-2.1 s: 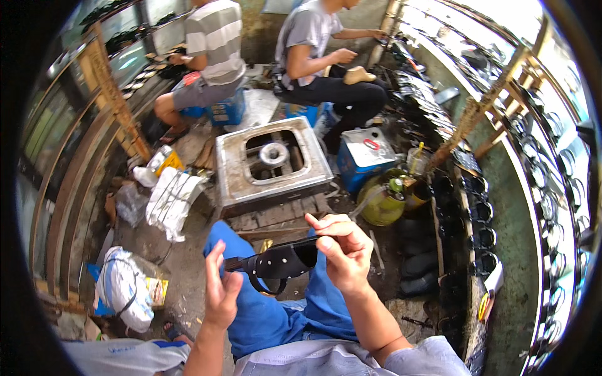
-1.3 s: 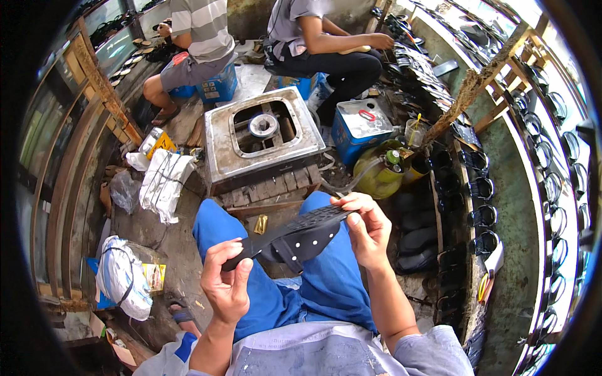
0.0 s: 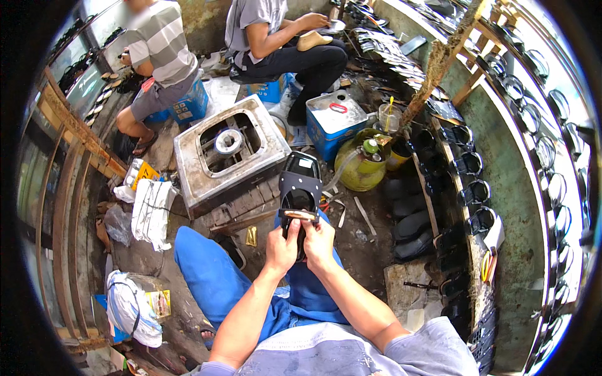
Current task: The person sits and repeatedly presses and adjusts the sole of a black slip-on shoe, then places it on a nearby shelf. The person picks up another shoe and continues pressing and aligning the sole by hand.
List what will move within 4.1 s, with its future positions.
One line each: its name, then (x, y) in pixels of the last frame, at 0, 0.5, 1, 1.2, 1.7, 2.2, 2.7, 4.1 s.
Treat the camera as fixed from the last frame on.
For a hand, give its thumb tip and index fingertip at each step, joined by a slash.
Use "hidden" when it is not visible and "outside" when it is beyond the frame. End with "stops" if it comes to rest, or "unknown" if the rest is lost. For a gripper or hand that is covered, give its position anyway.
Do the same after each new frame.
black studded slip-on sandal: (300, 199) (295, 203) (262, 234) (259, 269) (260, 282) (261, 287) (255, 290) (313, 260)
left hand: (296, 223)/(299, 225) (296, 246)/(290, 237) (275, 287)/(264, 269) (259, 288)/(252, 277) (254, 286)/(254, 277) (252, 280)/(248, 279) (237, 273)/(238, 273) (308, 276)/(308, 289)
right hand: (301, 218)/(294, 214) (295, 214)/(292, 209) (262, 243)/(274, 248) (267, 281)/(282, 281) (265, 286)/(269, 269) (259, 273)/(263, 265) (252, 271)/(255, 266) (316, 222)/(315, 215)

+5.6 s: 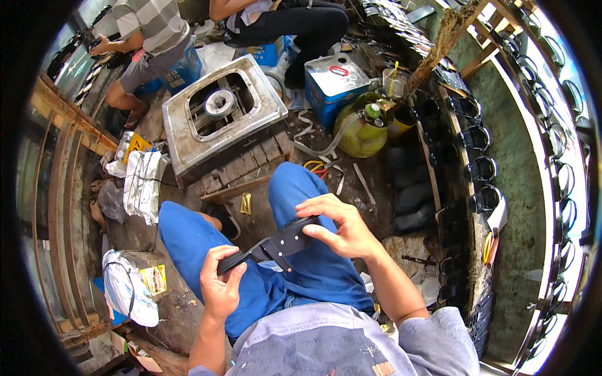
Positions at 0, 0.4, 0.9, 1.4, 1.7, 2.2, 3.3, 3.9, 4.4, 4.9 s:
black studded slip-on sandal: (275, 245) (275, 244) (274, 246) (269, 250) (251, 256) (253, 260) (251, 264) (207, 287) (242, 259) (253, 249)
left hand: (244, 264)/(235, 253) (247, 264)/(237, 253) (249, 268)/(238, 256) (249, 270)/(239, 258) (240, 271)/(233, 255) (240, 268)/(238, 263) (237, 290)/(212, 275) (233, 278)/(210, 266) (243, 281)/(212, 243) (202, 278)/(196, 262)
right hand: (309, 228)/(303, 214) (300, 225)/(297, 214) (307, 227)/(305, 214) (308, 253)/(295, 225) (268, 252)/(251, 239) (260, 255)/(249, 245) (278, 265)/(263, 253) (225, 290)/(202, 267) (292, 236)/(276, 214) (353, 198)/(333, 175)

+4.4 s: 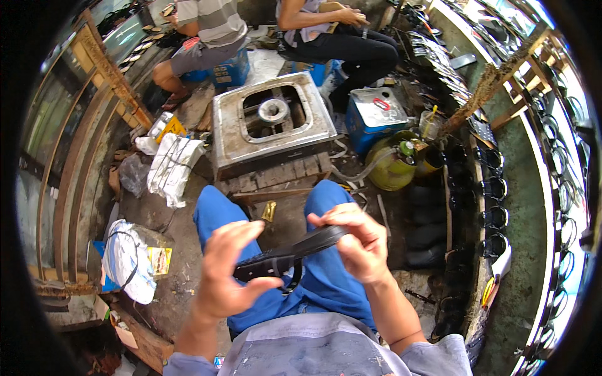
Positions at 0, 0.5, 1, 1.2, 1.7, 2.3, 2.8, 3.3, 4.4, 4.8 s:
black studded slip-on sandal: (287, 256) (300, 248) (291, 245) (301, 249) (359, 209) (453, 228) (457, 223) hidden hidden hidden
black studded sandal upper with tan underside: hidden hidden hidden hidden hidden hidden (462, 250) (360, 196) (323, 242) (353, 179)
black rubber sole: hidden hidden hidden hidden hidden hidden hidden (329, 193) (321, 81) (233, 120)
left hand: (278, 277)/(255, 236) (235, 267)/(233, 251) (243, 263)/(241, 247) (252, 264)/(251, 249) (253, 225)/(258, 215) (260, 218)/(263, 216) (269, 219)/(272, 218) (316, 245)/(315, 224) (302, 97)/(302, 72) (241, 151)/(240, 132)
right hand: (338, 243)/(328, 222) (392, 220)/(379, 199) (371, 211)/(360, 197) (372, 216)/(363, 202) (390, 235)/(387, 228) (444, 229)/(435, 233) (458, 250)/(454, 251) (323, 258)/(330, 225) (322, 253)/(324, 232) (375, 165)/(382, 153)

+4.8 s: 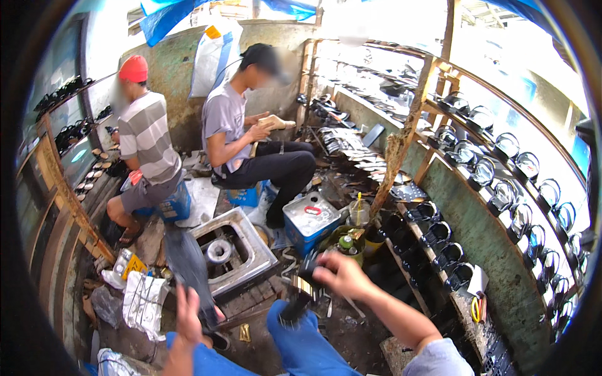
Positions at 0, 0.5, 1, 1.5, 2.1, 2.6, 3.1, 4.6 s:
black studded sandal upper with tan underside: (301, 293) (247, 231) (220, 307) (203, 258) (257, 334) (275, 369) (271, 372) outside
black rubber sole: (190, 273) outside outside outside (295, 256) (210, 234) (264, 291) outside
left hand: (204, 295)/(197, 277) outside (235, 337)/(202, 312) (203, 285)/(183, 272) (248, 360)/(244, 350) (239, 356)/(245, 351) (222, 352)/(244, 343) (243, 371)/(256, 355)
right hand: (315, 277)/(318, 264) (259, 227)/(270, 215) (234, 302)/(233, 280) outside (302, 267)/(299, 246) (210, 243)/(195, 228) (251, 298)/(258, 279) outside

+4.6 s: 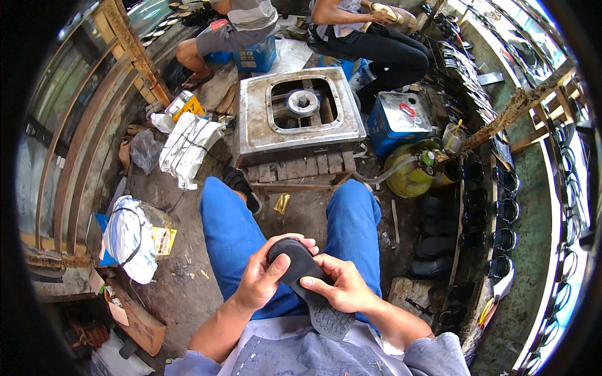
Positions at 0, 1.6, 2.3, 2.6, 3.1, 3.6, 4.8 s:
black studded sandal upper with tan underside: (306, 282) (281, 245) (251, 235) (282, 245) (287, 237) (302, 269) (352, 237)
black rubber sole: (309, 286) (283, 281) (274, 268) (290, 275) (290, 273) (301, 279) hidden
left hand: (280, 254)/(301, 237) (267, 274)/(262, 251) (266, 275)/(265, 260) (282, 270)/(269, 265) (274, 253)/(264, 252) (290, 251)/(285, 260) (338, 259)/(329, 265)
right hand: (302, 281)/(301, 270) (301, 266)/(304, 247) (292, 271)/(298, 256) (294, 265)/(293, 229) (302, 247)/(307, 210) (316, 239)/(307, 239) (368, 188)/(369, 204)

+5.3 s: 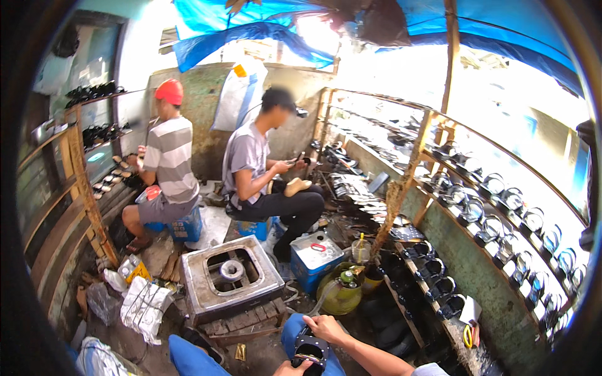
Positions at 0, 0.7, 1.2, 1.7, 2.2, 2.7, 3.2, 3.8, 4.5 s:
black studded sandal upper with tan underside: (309, 352) (306, 363) (279, 351) (231, 275) (270, 366) (268, 369) (271, 370) (274, 374) outside
black rubber sole: hidden hidden hidden hidden (268, 353) (272, 359) (271, 361) (268, 366) (265, 371)
left hand: (314, 360)/(308, 364) outside (277, 368)/(284, 365) (229, 284)/(240, 292) outside/(258, 375) outside/(249, 366) (256, 375)/(262, 362) outside/(261, 371) outside
right hand: (303, 318)/(311, 327) (298, 320)/(306, 327) (264, 311)/(271, 314) (288, 343)/(290, 330) (281, 338)/(278, 333) (292, 350)/(290, 345) (293, 360)/(288, 355) (294, 366)/(285, 359) (281, 371)/(279, 365)

